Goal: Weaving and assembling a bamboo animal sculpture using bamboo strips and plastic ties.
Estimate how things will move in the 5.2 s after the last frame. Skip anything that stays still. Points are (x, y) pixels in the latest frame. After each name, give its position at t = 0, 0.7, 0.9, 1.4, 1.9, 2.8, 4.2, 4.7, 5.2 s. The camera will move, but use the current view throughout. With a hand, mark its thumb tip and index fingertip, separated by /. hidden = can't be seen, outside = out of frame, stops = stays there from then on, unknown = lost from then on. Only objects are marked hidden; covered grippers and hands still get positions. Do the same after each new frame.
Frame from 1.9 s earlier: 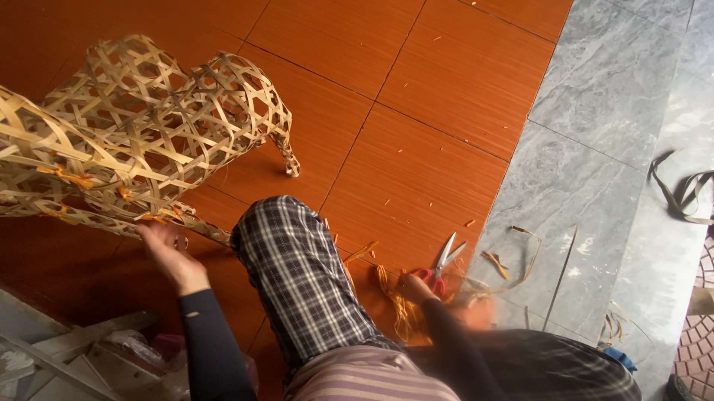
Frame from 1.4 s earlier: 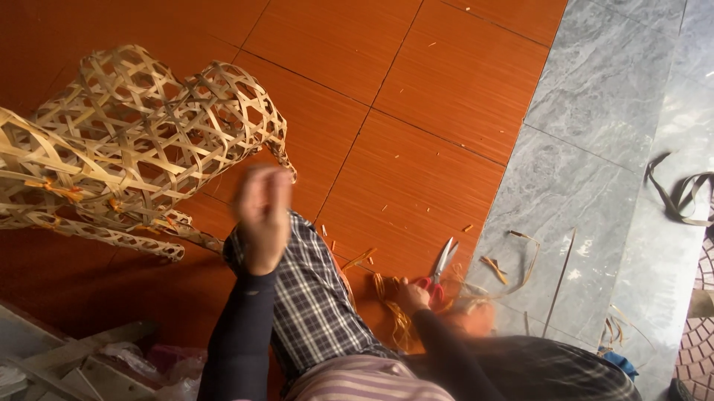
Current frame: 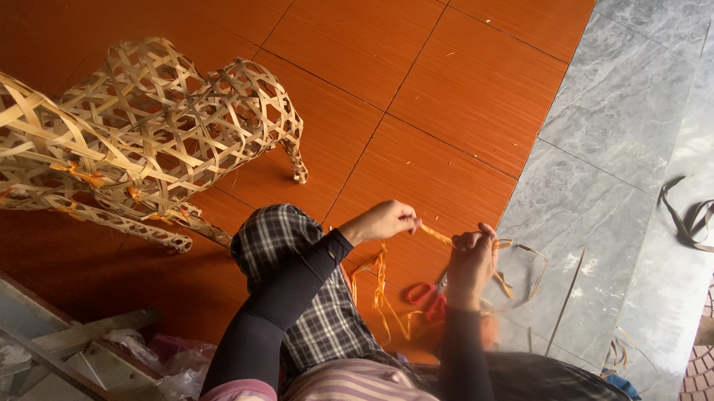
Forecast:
orange plastic string: (430, 234) (346, 227) (350, 224) (438, 216) (452, 219) (423, 241) (417, 250) (422, 251) (424, 251)
left hand: (419, 224)/(411, 232) (308, 109)/(318, 111) (312, 118)/(320, 120) (420, 192)/(427, 202) (426, 211)/(429, 237) (413, 255)/(404, 244) (411, 259)/(416, 226) (423, 258)/(423, 251) (416, 273)/(438, 235)
right hand: (491, 234)/(482, 226) (400, 314)/(404, 313) (433, 258)/(418, 269) (466, 231)/(460, 232) (478, 227)/(477, 214) (426, 254)/(430, 226) (418, 256)/(420, 241) (424, 252)/(425, 238) (428, 255)/(428, 240)

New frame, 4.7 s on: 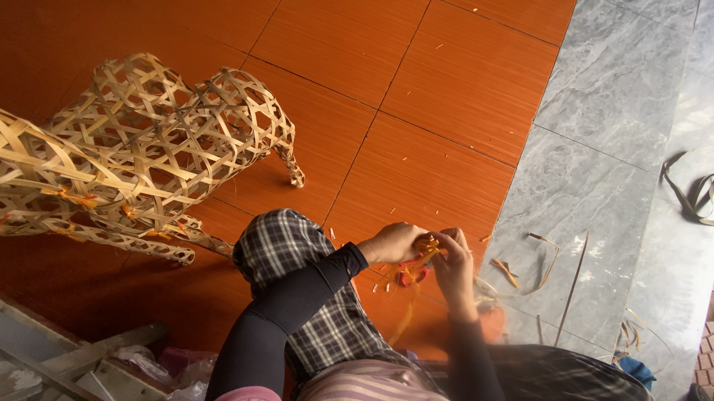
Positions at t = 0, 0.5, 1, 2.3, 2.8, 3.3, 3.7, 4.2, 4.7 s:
orange plastic string: (427, 247) (428, 248) (424, 246) (425, 235) (417, 220) (423, 239) (418, 242) (428, 238) (432, 238)
left hand: (429, 254)/(429, 247) (423, 270)/(442, 229) (426, 255)/(435, 233) (436, 248)/(450, 227) (434, 216)/(440, 227) (429, 247)/(423, 236) (413, 248)/(408, 241) (408, 240)/(409, 237) (420, 242)/(427, 228)
right hand: (429, 248)/(429, 234) (434, 251)/(432, 236) (422, 248)/(424, 234) (434, 238)/(430, 235) (398, 247)/(392, 238) (410, 248)/(409, 260) (413, 258)/(417, 233) (424, 236)/(424, 235) (431, 236)/(432, 235)

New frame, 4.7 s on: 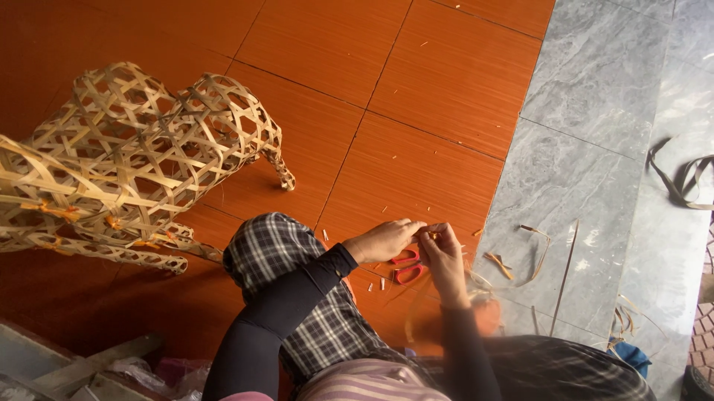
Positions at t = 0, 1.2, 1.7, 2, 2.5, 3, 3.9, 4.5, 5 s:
orange plastic string: (426, 235) (412, 205) (409, 207) (416, 220) (415, 234) (409, 217) (391, 178) (424, 235) (404, 210)
left hand: (414, 239)/(421, 225) (414, 214)/(420, 223) (409, 210)/(406, 209) (415, 222)/(411, 219) (411, 250)/(400, 234) (403, 225)/(393, 235) (394, 184)/(395, 198) (418, 240)/(416, 229) (396, 220)/(389, 216)
right hand: (425, 233)/(426, 232) (410, 222)/(397, 242) (397, 238)/(384, 241) (411, 235)/(397, 240) (412, 242)/(410, 240) (426, 234)/(422, 241) (401, 244)/(391, 250) (423, 240)/(417, 243) (428, 248)/(427, 245)

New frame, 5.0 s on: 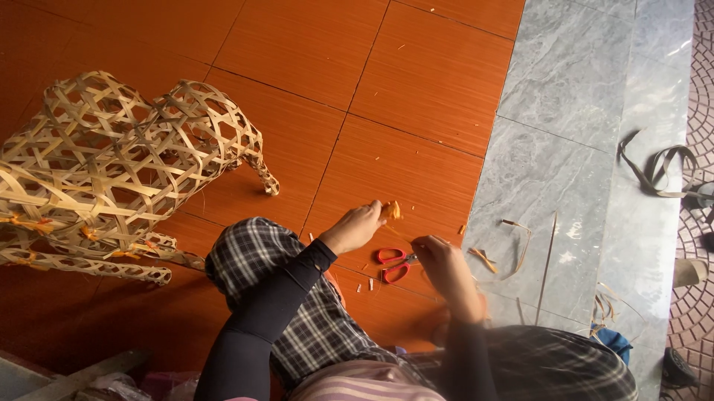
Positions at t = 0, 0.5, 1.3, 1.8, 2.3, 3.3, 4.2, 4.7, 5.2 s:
orange plastic string: (392, 211) (417, 239) (414, 267) (423, 247) (409, 214) (416, 208) (413, 196) stops
left hand: (385, 221)/(377, 217) (405, 251)/(404, 248) (390, 266)/(397, 266) (407, 252)/(417, 249) (394, 217)/(392, 217) (405, 214)/(403, 203) (401, 204)/(398, 200) (400, 211)/(399, 202) (400, 213)/(400, 209)
right hand: (417, 247)/(415, 244) (426, 235)/(419, 227) (427, 249)/(421, 242) (426, 236)/(421, 227) (384, 253)/(382, 248) (399, 233)/(398, 226) (403, 215)/(404, 210) (404, 214)/(407, 210) (407, 214)/(419, 197)

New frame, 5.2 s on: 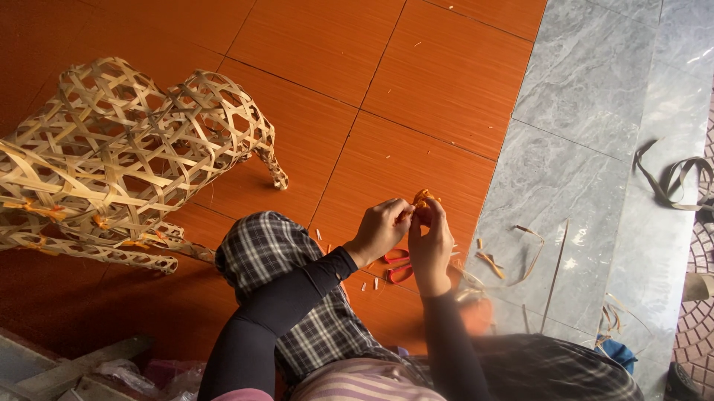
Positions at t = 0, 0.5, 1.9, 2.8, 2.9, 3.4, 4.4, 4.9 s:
right hand: (415, 215)/(429, 200) (418, 220)/(434, 207) (415, 212)/(436, 205) (422, 210)/(421, 202) (420, 211)/(421, 201) (418, 214)/(418, 205) (417, 216)/(420, 213) (416, 221)/(422, 210)

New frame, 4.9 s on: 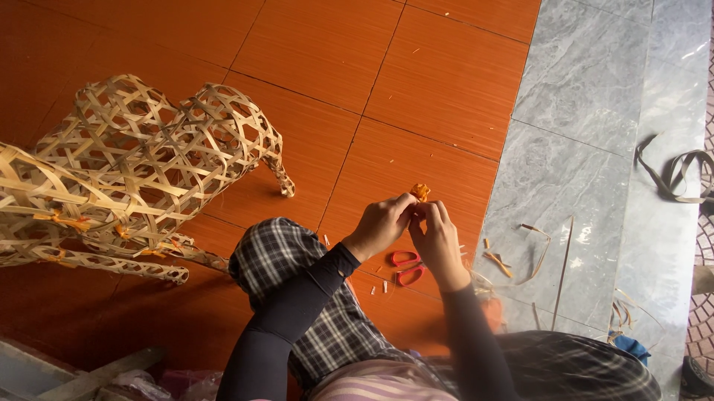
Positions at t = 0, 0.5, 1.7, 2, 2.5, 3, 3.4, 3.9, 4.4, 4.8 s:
orange plastic string: (419, 194) (420, 199) (426, 209) (431, 198) (418, 190) (410, 190) (327, 169) (224, 275) outside outside
left hand: (411, 208)/(413, 202) (415, 218)/(415, 210) (414, 225)/(415, 219) (420, 216)/(421, 211) (410, 209)/(408, 194) (401, 207)/(399, 187) (336, 191)/(321, 175) (204, 294)/(211, 282) outside outside
right hand: (413, 220)/(418, 209) (419, 218)/(423, 213) (420, 229)/(418, 216) (421, 215)/(424, 213) (427, 208)/(427, 202) (434, 201)/(441, 194) (413, 234)/(411, 229) (425, 253)/(422, 252) (423, 264)/(420, 262) (404, 263)/(400, 260)

